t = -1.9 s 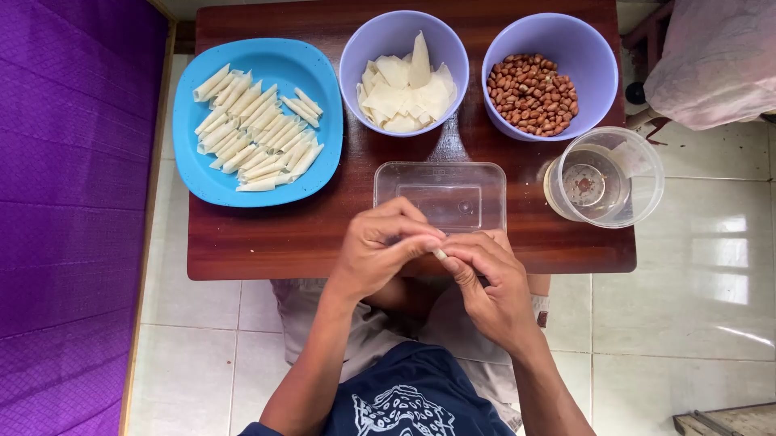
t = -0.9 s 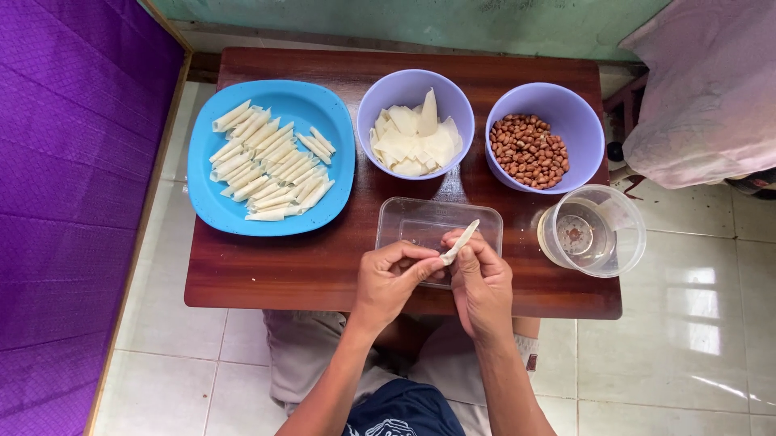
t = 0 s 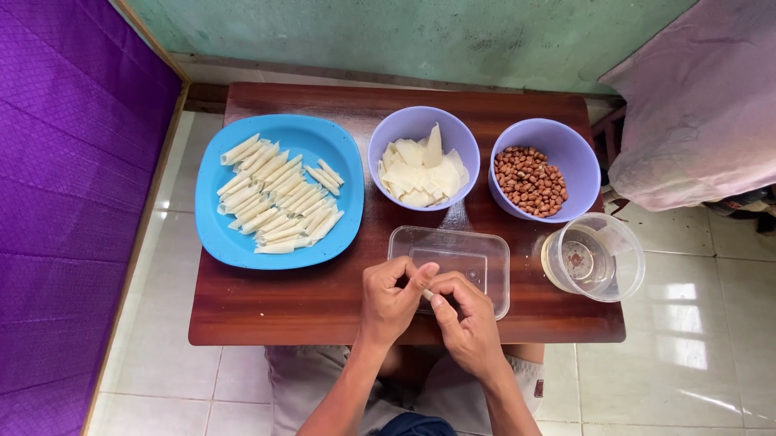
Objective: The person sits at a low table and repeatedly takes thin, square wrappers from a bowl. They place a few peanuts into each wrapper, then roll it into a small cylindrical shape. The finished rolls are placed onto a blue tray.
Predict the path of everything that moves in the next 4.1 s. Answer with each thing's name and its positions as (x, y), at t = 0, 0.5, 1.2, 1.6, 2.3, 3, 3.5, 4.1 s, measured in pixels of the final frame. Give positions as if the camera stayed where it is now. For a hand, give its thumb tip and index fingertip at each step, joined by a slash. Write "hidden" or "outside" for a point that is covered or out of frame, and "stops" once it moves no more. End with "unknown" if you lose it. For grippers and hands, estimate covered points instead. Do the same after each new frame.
white rolled wrapper: (428, 293) (435, 279) (462, 261) (443, 250) (355, 239) (318, 158) (326, 167) (326, 167)
left hand: (435, 270)/(416, 292) (424, 260)/(404, 290) (432, 259)/(430, 288) (422, 262)/(432, 298) (266, 255)/(289, 280) (250, 169)/(263, 159) (263, 175)/(269, 166) (359, 176)/(368, 162)
right hand: (433, 301)/(427, 299) (449, 290)/(437, 291) (463, 265)/(451, 264) (439, 264)/(429, 258) (353, 258)/(350, 256) (338, 158)/(341, 154) (345, 149)/(339, 144) (414, 203)/(402, 187)

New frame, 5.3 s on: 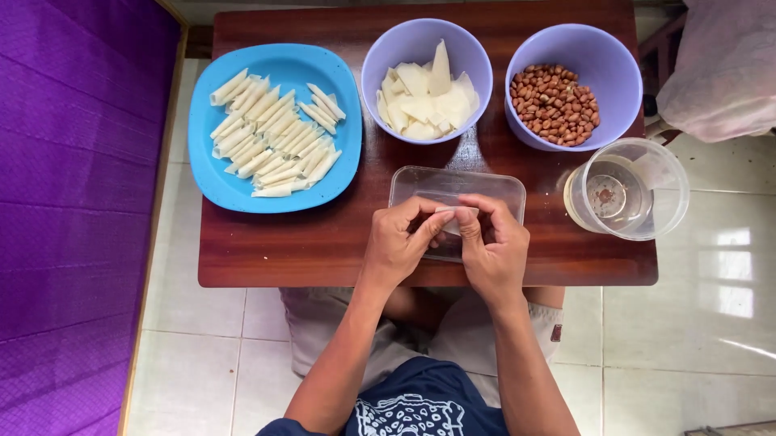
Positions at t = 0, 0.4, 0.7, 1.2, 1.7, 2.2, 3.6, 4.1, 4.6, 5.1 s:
thin white wrapper: (446, 218) (453, 223) (452, 217) (449, 212) (447, 219) (447, 239) (454, 271) (455, 250) (448, 239) (460, 208)
left hand: (448, 215)/(450, 214) (452, 215)/(450, 226) (464, 217)/(451, 229) (461, 218)/(441, 233) (448, 214)/(443, 228) (448, 234)/(440, 248) (464, 247)/(455, 250) (457, 240)/(459, 235) (429, 214)/(434, 213) (433, 227)/(435, 219)
right hand: (459, 207)/(457, 200) (464, 211)/(460, 217) (463, 209)/(458, 213) (463, 204)/(453, 212) (459, 206)/(450, 211) (461, 219)/(456, 225) (467, 246)/(456, 247) (464, 231)/(473, 212) (484, 204)/(495, 187) (464, 213)/(462, 210)

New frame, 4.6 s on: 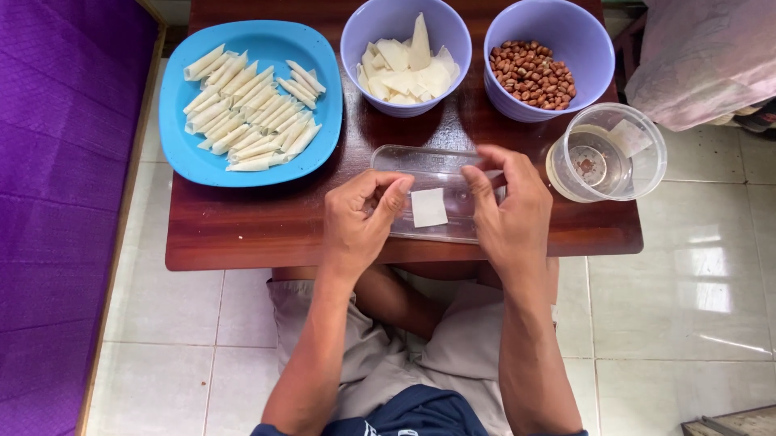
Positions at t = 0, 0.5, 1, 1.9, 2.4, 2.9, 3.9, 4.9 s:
thin white wrapper: (428, 207) (440, 181) (452, 192) stops
left hand: (407, 181)/(413, 182) (413, 198)/(415, 191) (514, 94)/(520, 72) (515, 88)/(520, 92) (514, 91)/(516, 93) (513, 92)/(516, 94) (515, 91)/(516, 94) (443, 193)/(444, 188)
right hand: (462, 168)/(473, 152) (444, 186)/(442, 183) (588, 79)/(569, 67) (534, 93)/(530, 92) (540, 82)/(539, 74) (543, 77)/(536, 83) (525, 86)/(525, 83) (475, 201)/(465, 197)

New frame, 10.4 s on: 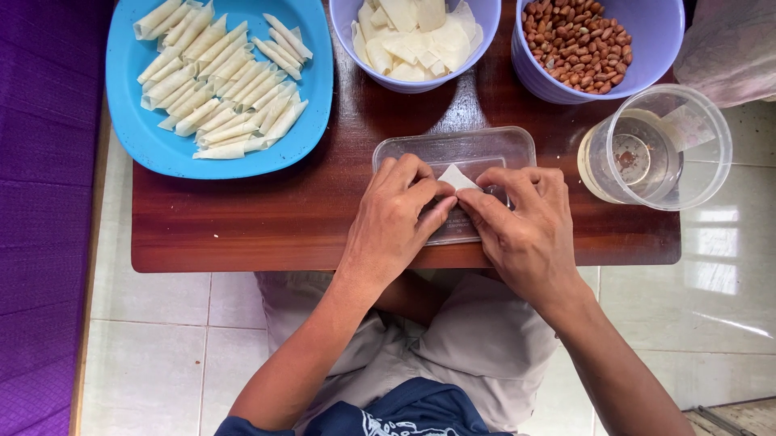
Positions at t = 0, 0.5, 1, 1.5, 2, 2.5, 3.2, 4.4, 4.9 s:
thin white wrapper: (456, 180) (455, 180) (455, 181) (453, 179) (449, 180) (445, 175) (454, 201) (179, 226) (137, 223)
left hand: (451, 202)/(447, 198) (450, 198)/(447, 188) (449, 195)/(444, 193) (446, 192)/(444, 188) (436, 179)/(438, 159) (431, 177)/(437, 157) (444, 200)/(445, 174) (240, 221)/(230, 209) (177, 209)/(178, 198)
right hand: (463, 196)/(461, 195) (461, 190)/(459, 190) (462, 190)/(462, 190) (459, 186)/(459, 179) (459, 186)/(457, 179) (454, 189)/(457, 158) (467, 202)/(451, 209) (232, 238)/(223, 230) (201, 217)/(199, 221)

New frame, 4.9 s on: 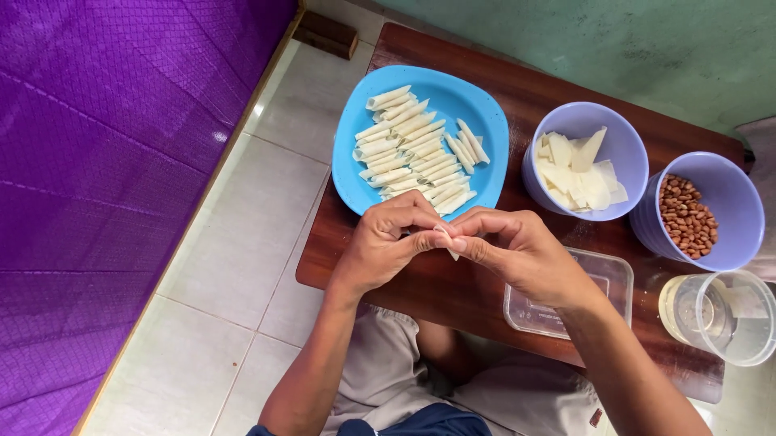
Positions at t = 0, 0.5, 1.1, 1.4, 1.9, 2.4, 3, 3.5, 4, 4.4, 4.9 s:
thin white wrapper: (449, 242) (452, 103) (443, 105) (446, 103) (453, 107) (491, 108) (551, 108) stops
clear rectangular plastic lid: (569, 294) (569, 294) (569, 294) (569, 294) (569, 294) (569, 294) (594, 299) (603, 297) (619, 295) (621, 289) (621, 289)
thin white wrapper: hidden hidden hidden hidden hidden hidden (642, 155) (600, 170) (632, 152) (623, 157) (601, 178)
left hand: (450, 238)/(451, 230) (430, 82)/(432, 71) (438, 93)/(442, 89) (440, 91)/(444, 88) (439, 89)/(445, 83) (527, 118)/(537, 109) (603, 133)/(612, 128) (604, 134)/(614, 126) (614, 159)/(644, 127) (619, 161)/(643, 123) (627, 149)/(650, 124)
right hand: (453, 248)/(444, 249) (465, 113)/(467, 114) (462, 107)/(454, 109) (461, 106)/(452, 108) (466, 104)/(456, 103) (584, 191)/(578, 165) (634, 166)/(635, 137) (608, 161)/(600, 150) (623, 173)/(640, 114) (626, 165)/(625, 137) (617, 179)/(604, 150)

